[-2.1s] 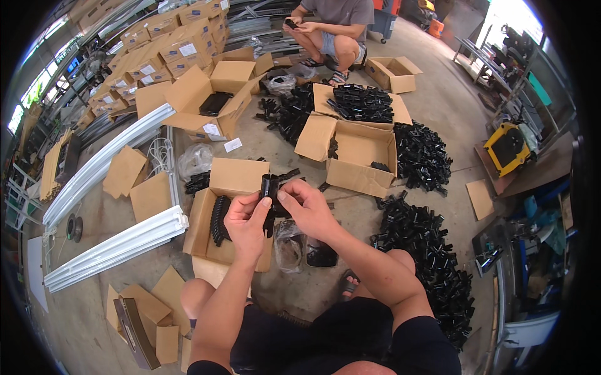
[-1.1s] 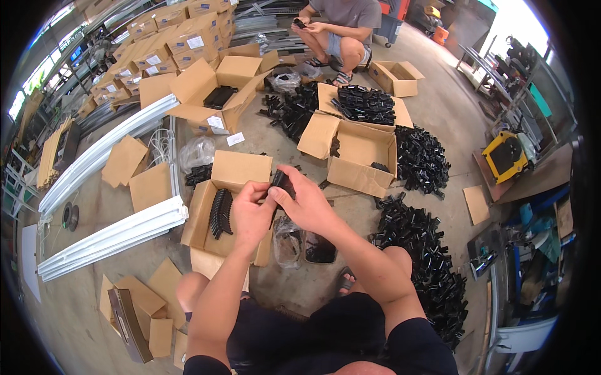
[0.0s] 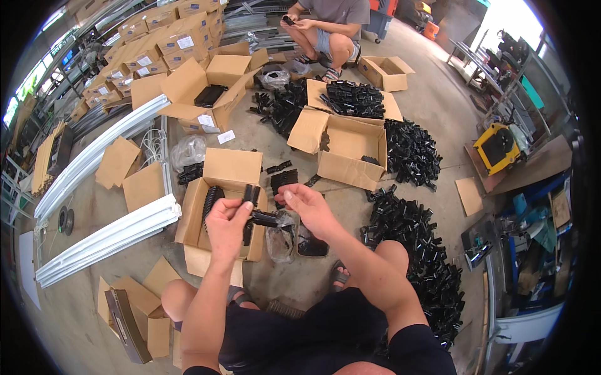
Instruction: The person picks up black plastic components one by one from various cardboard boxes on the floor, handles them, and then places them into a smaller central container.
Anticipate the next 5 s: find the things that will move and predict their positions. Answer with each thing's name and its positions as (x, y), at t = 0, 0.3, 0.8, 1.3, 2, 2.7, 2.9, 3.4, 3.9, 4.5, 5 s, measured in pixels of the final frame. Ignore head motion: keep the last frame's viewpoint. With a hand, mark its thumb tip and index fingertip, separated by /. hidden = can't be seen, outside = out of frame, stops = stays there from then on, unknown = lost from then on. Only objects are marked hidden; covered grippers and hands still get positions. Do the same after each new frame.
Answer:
black T-shaped pipe joint: (254, 214) (267, 203) (271, 200) (267, 202) (405, 202) hidden hidden hidden hidden hidden hidden
left hand: (248, 205)/(244, 203) (265, 208)/(259, 202) (269, 205)/(262, 199) (265, 204)/(260, 199) (260, 188)/(271, 182) (269, 192)/(279, 195) (294, 220)/(301, 218) (298, 241)/(304, 241) (295, 216)/(301, 217) (307, 231)/(313, 235) (276, 232)/(282, 229)
right hand: (287, 192)/(282, 194) (275, 205)/(276, 205) (280, 202)/(280, 203) (279, 201)/(278, 203) (407, 209)/(411, 202) (461, 255)/(456, 257) (352, 260)/(350, 252) (292, 278)/(276, 273) (297, 249)/(283, 249) (300, 276)/(287, 264) (355, 309)/(352, 296)

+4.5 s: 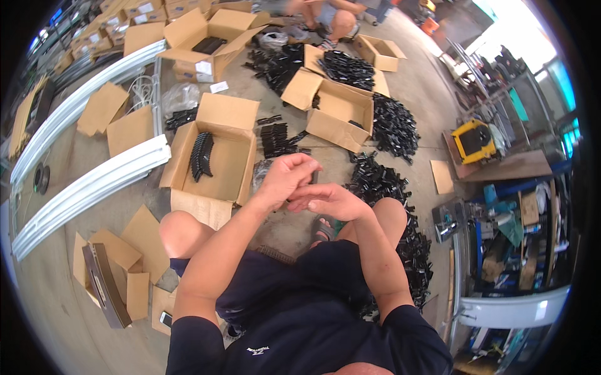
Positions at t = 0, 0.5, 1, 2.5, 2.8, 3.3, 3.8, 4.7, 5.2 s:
black T-shaped pipe joint: hidden hidden hidden (213, 180) (213, 174) (270, 177) (269, 182) (281, 171) (276, 165)
left hand: (314, 164)/(317, 170) (281, 166)/(285, 166) (267, 206)/(267, 201) (179, 156)/(178, 157) (191, 162)/(189, 155) (262, 168)/(262, 163) (252, 162)/(264, 172) (278, 182)/(279, 175) (275, 176)/(271, 165)
right hand: (307, 205)/(292, 196) (352, 245)/(348, 233) (318, 264)/(322, 254) (213, 186)/(218, 183) (219, 179)/(222, 181) (266, 194)/(262, 185) (279, 184)/(276, 176) (277, 188)/(287, 154) (297, 163)/(289, 154)

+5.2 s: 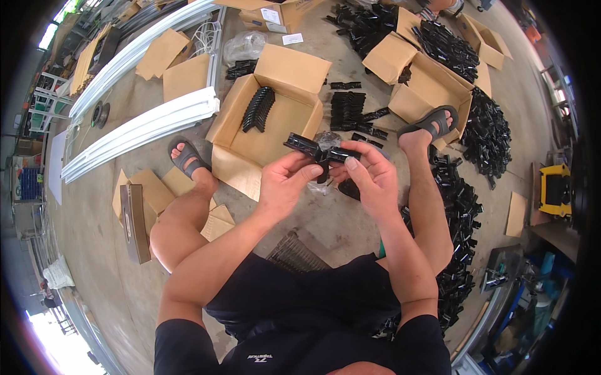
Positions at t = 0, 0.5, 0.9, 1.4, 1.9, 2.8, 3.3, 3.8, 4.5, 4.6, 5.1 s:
black T-shaped pipe joint: (321, 155) (322, 150) (329, 161) (300, 142) (305, 148) (318, 155) (320, 159) (315, 157) (273, 126) (268, 127) (254, 127)
left hand: (317, 169)/(318, 150) (318, 170)/(317, 146) (326, 182)/(327, 161) (299, 153)/(294, 136) (304, 164)/(289, 116) (306, 165)/(311, 125) (308, 166)/(318, 128) (316, 167)/(313, 127) (268, 134)/(266, 124) (258, 134)/(259, 125) (241, 134)/(245, 129)
right hand: (348, 161)/(342, 144) (352, 165)/(346, 144) (334, 175)/(334, 162) (317, 325)/(317, 315) (354, 164)/(354, 164) (349, 150)/(348, 136) (331, 163)/(330, 155) (340, 158)/(337, 139) (324, 171)/(327, 172) (324, 173)/(327, 174) (317, 176)/(319, 174)

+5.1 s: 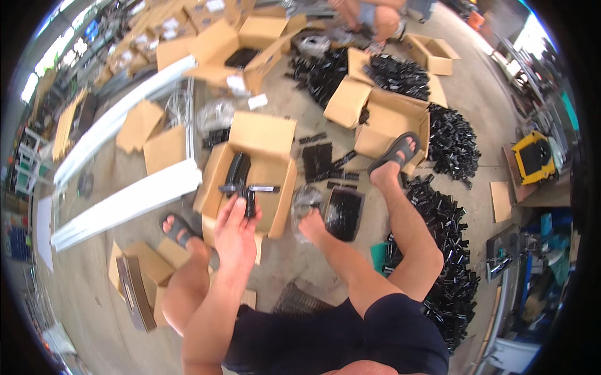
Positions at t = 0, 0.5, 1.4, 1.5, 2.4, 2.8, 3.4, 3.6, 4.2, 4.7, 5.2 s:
black T-shaped pipe joint: (249, 194) (248, 193) (298, 219) stops
left hand: (239, 202)/(241, 197) (238, 203)/(239, 198) (290, 230)/(286, 220) (291, 230)/(286, 220) (297, 232)/(292, 222) stops
right hand: (307, 228)/(309, 225) (302, 207)/(301, 203) (307, 225)/(306, 218) (307, 225)/(306, 218) (310, 226)/(309, 223) stops

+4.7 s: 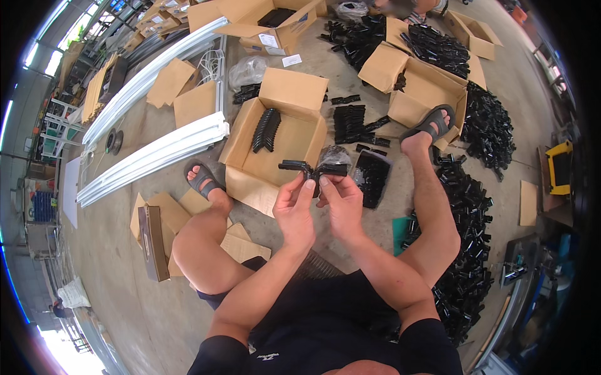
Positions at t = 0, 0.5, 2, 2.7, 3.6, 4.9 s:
black T-shaped pipe joint: (314, 172) (313, 172) (321, 207) (325, 188) (315, 184) (272, 169)
left hand: (307, 184)/(304, 174) (309, 185)/(305, 175) (305, 197)/(323, 194) (327, 206)/(328, 187) (313, 199)/(307, 171) (261, 167)/(270, 155)
right hand: (323, 179)/(322, 175) (323, 179)/(323, 177) (336, 198)/(328, 179) (328, 201)/(338, 168) (343, 187)/(341, 163) (370, 142)/(370, 140)

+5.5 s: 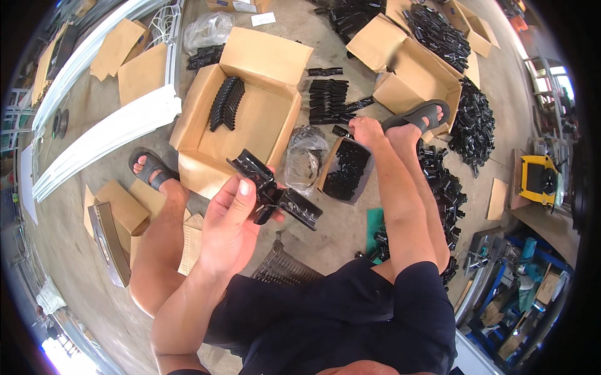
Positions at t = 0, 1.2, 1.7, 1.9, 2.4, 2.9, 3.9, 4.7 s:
black T-shaped pipe joint: (270, 192) (306, 199) (291, 208) (311, 203) (329, 206) (330, 250) (350, 224) (346, 211)
black pipe clamp half: (347, 134) (329, 206) (297, 203) (310, 195) (329, 198) (333, 246) (345, 219) (344, 201)
left hand: (244, 182)/(267, 170) (266, 200)/(292, 160) (275, 215)/(280, 172) (296, 214)/(301, 176) (319, 221)/(326, 182) (321, 265)/(337, 233) (347, 243)/(349, 203) (345, 223)/(343, 190)
right hand: (352, 132)/(352, 129) (351, 209)/(359, 204) (339, 234)/(344, 198) (320, 223)/(336, 193) (335, 225)/(353, 200) (360, 264)/(362, 211) (351, 241)/(368, 208) (352, 205)/(356, 184)

